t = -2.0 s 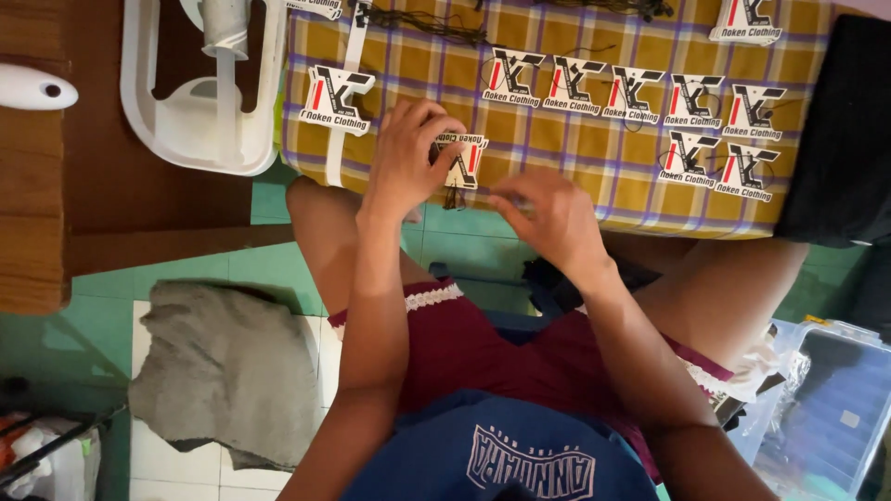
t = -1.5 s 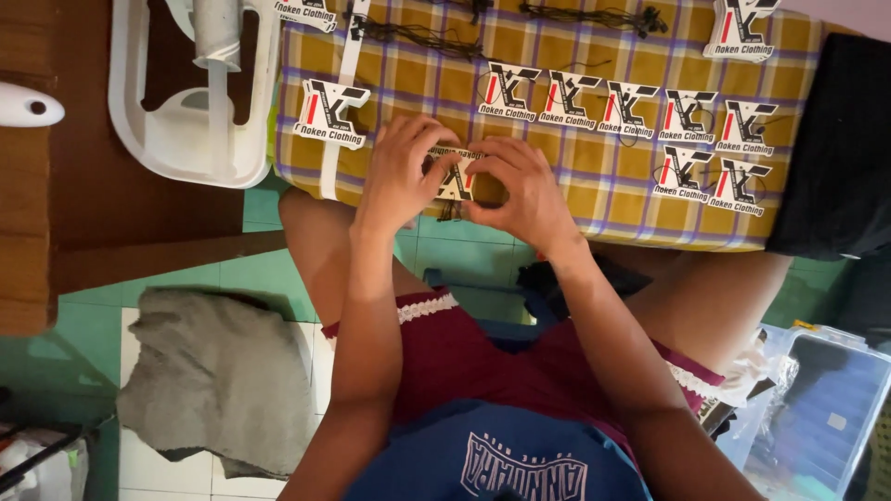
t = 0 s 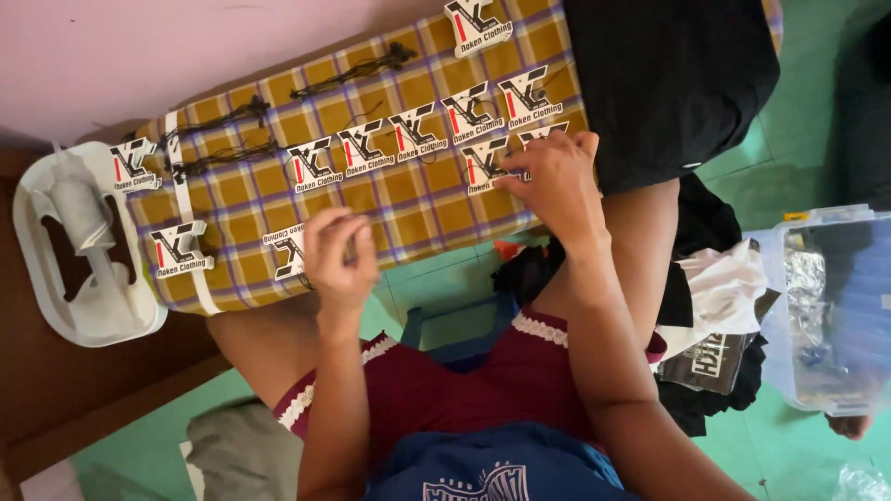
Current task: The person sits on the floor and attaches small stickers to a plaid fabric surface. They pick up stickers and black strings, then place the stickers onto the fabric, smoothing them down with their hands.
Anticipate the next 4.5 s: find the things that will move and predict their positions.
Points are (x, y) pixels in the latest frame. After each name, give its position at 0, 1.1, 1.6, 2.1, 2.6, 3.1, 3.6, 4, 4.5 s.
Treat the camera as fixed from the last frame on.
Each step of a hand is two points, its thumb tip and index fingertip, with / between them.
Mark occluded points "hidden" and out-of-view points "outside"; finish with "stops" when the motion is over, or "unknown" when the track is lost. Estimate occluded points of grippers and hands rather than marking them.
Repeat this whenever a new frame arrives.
Noken Clothing logo tag: (489, 164) (397, 197) (372, 194) (360, 190) (356, 189) (365, 194) (372, 195) (367, 196) (381, 194)
left hand: (361, 224)/(365, 220) (408, 202)/(395, 202) (379, 194)/(367, 175) (376, 193)/(366, 165) (375, 194)/(368, 169) (381, 196)/(374, 175) (386, 198)/(379, 175) (386, 198)/(370, 171) (406, 209)/(387, 167)
right hand: (499, 186)/(505, 173) (438, 197)/(446, 197) (468, 140)/(489, 170) (387, 164)/(388, 163) (386, 168)/(373, 168) (388, 168)/(382, 172) (393, 159)/(392, 169) (389, 165)/(393, 173) (394, 163)/(400, 170)

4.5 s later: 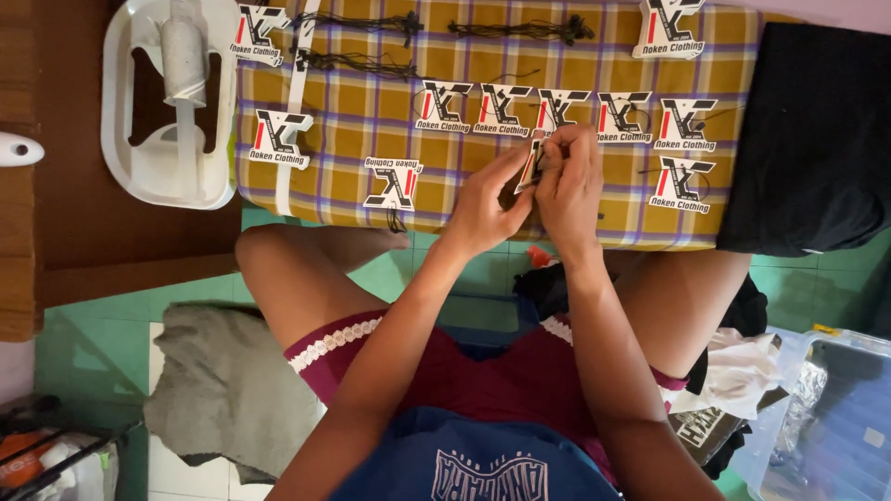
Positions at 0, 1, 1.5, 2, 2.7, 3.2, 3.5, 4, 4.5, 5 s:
Noken Clothing logo tag: (530, 166) (534, 168) (527, 160) (526, 163) (529, 168) (530, 170) (520, 163) (519, 164) (506, 178) (386, 176)
left hand: (535, 189)/(544, 141) (527, 187)/(554, 136) (523, 176)/(543, 140) (517, 166)/(512, 159) (521, 165)/(522, 158) (520, 166)/(521, 159) (505, 162)/(505, 157) (505, 163)/(502, 161) (498, 174)/(497, 146) (386, 158)/(384, 146)
right hand: (553, 140)/(552, 148) (555, 142)/(551, 148) (547, 143)/(563, 137) (542, 177)/(552, 173) (549, 181)/(546, 175) (543, 184)/(551, 174) (573, 173)/(575, 171) (593, 176)/(593, 174) (570, 217)/(572, 205) (392, 254)/(396, 244)

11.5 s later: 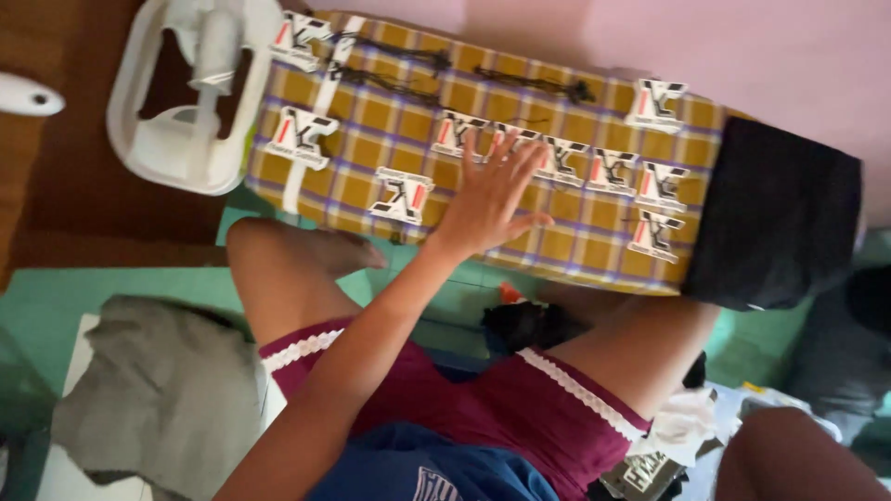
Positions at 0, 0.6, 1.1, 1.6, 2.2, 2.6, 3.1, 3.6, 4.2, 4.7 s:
Noken Clothing logo tag: (656, 235) (656, 235) (656, 235) (657, 231) (653, 243) (544, 208) (510, 211) (514, 199) (506, 188) (501, 186)
left hand: (556, 220)/(548, 146) (563, 215)/(556, 146) (549, 211)/(543, 147) (556, 208)/(543, 145) (556, 207)/(543, 143) (538, 217)/(540, 176) (523, 200)/(524, 194) (522, 198)/(524, 181) (513, 187)/(512, 172) (512, 190)/(519, 173)

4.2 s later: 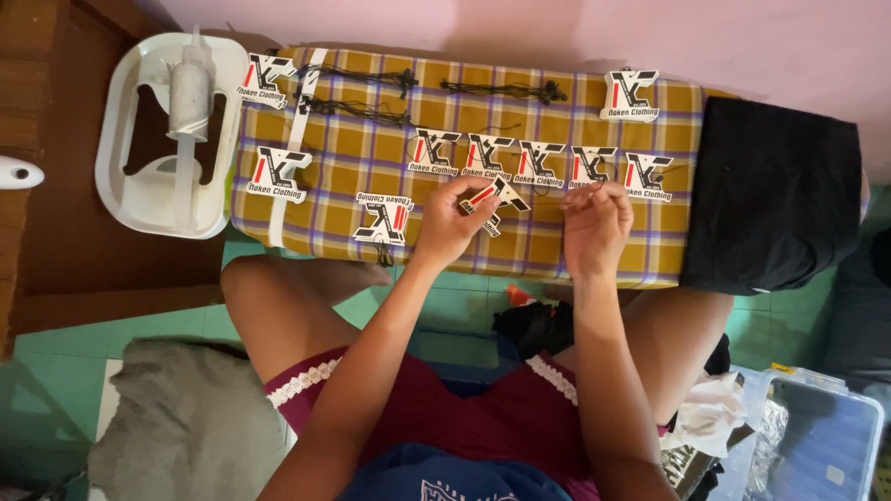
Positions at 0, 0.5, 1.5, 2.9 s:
left hand: (498, 202)/(496, 186) (498, 204)/(503, 187) (511, 214)/(516, 203) (499, 219)/(509, 220)
right hand: (596, 191)/(591, 191) (517, 206)/(516, 201) (511, 209)/(518, 208) (516, 227)/(524, 220)

